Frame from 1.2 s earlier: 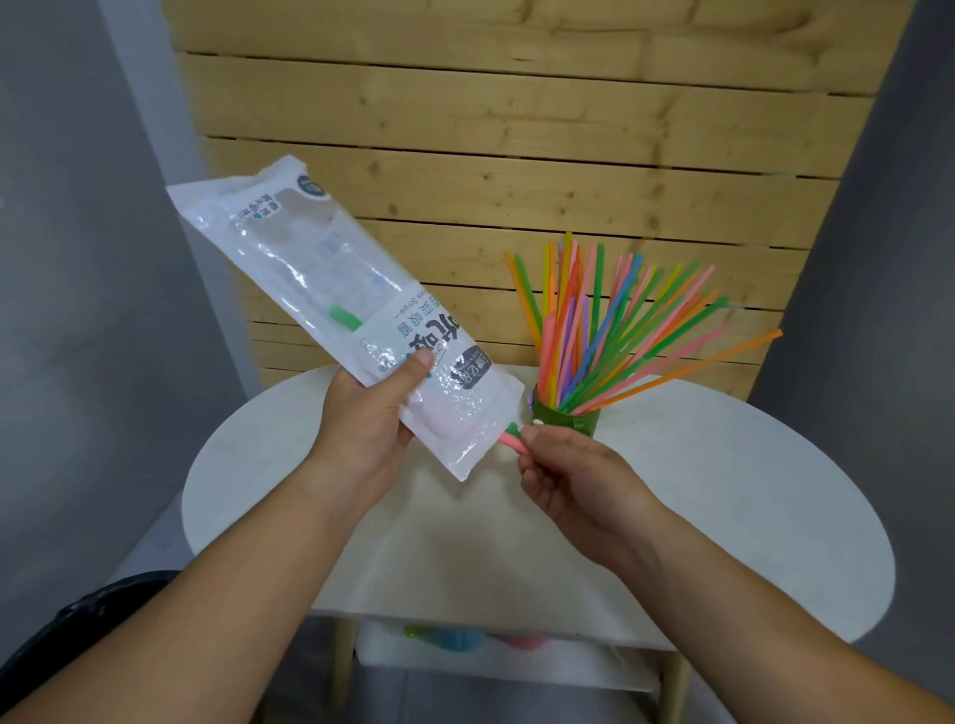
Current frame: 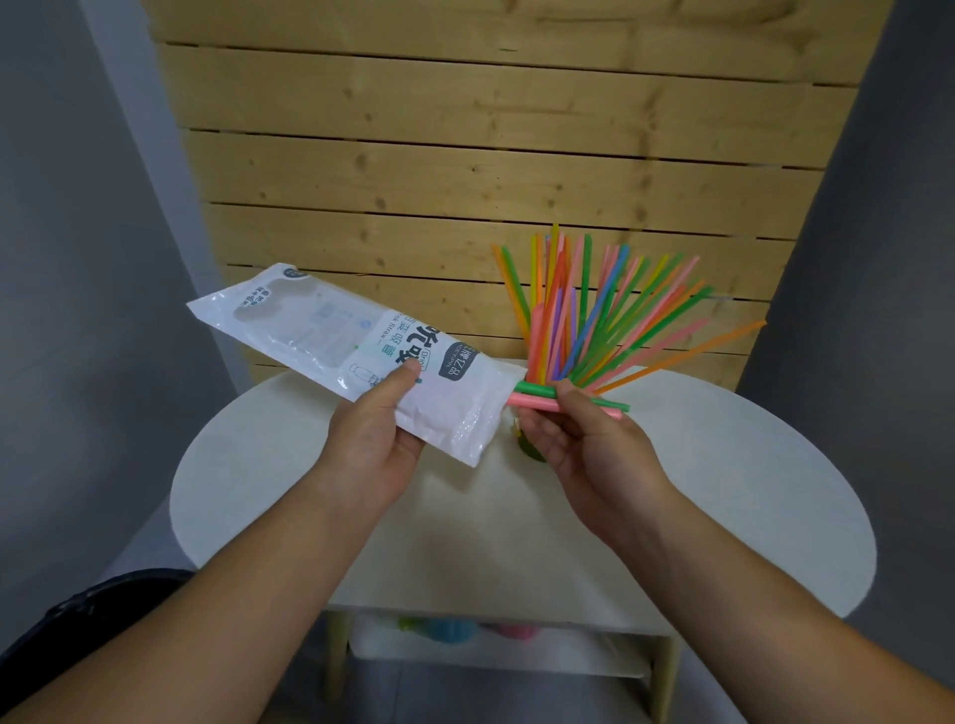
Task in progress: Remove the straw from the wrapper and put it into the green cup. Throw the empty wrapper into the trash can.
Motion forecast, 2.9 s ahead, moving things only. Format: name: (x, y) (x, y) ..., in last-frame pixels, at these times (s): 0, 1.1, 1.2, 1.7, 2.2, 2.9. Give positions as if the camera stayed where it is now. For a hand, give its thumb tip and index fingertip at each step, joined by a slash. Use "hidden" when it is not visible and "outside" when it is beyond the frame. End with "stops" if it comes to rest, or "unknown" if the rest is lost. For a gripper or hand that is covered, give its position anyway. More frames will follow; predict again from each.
white plastic straw wrapper: (358, 357) (357, 361) (356, 361) (355, 363) (351, 369) (192, 580)
bunch of green and pink straws: (528, 396) (670, 371) (661, 365) (617, 339) (605, 330) (590, 358)
left hand: (423, 365)/(415, 349) (428, 375)/(417, 360) (427, 375)/(416, 358) (423, 373)/(414, 357) (408, 376)/(401, 362) (193, 577)/(217, 546)
right hand: (553, 382)/(537, 386) (709, 335)/(692, 351) (689, 329)/(676, 343) (604, 327)/(608, 335) (570, 349)/(613, 327) (346, 535)/(325, 568)

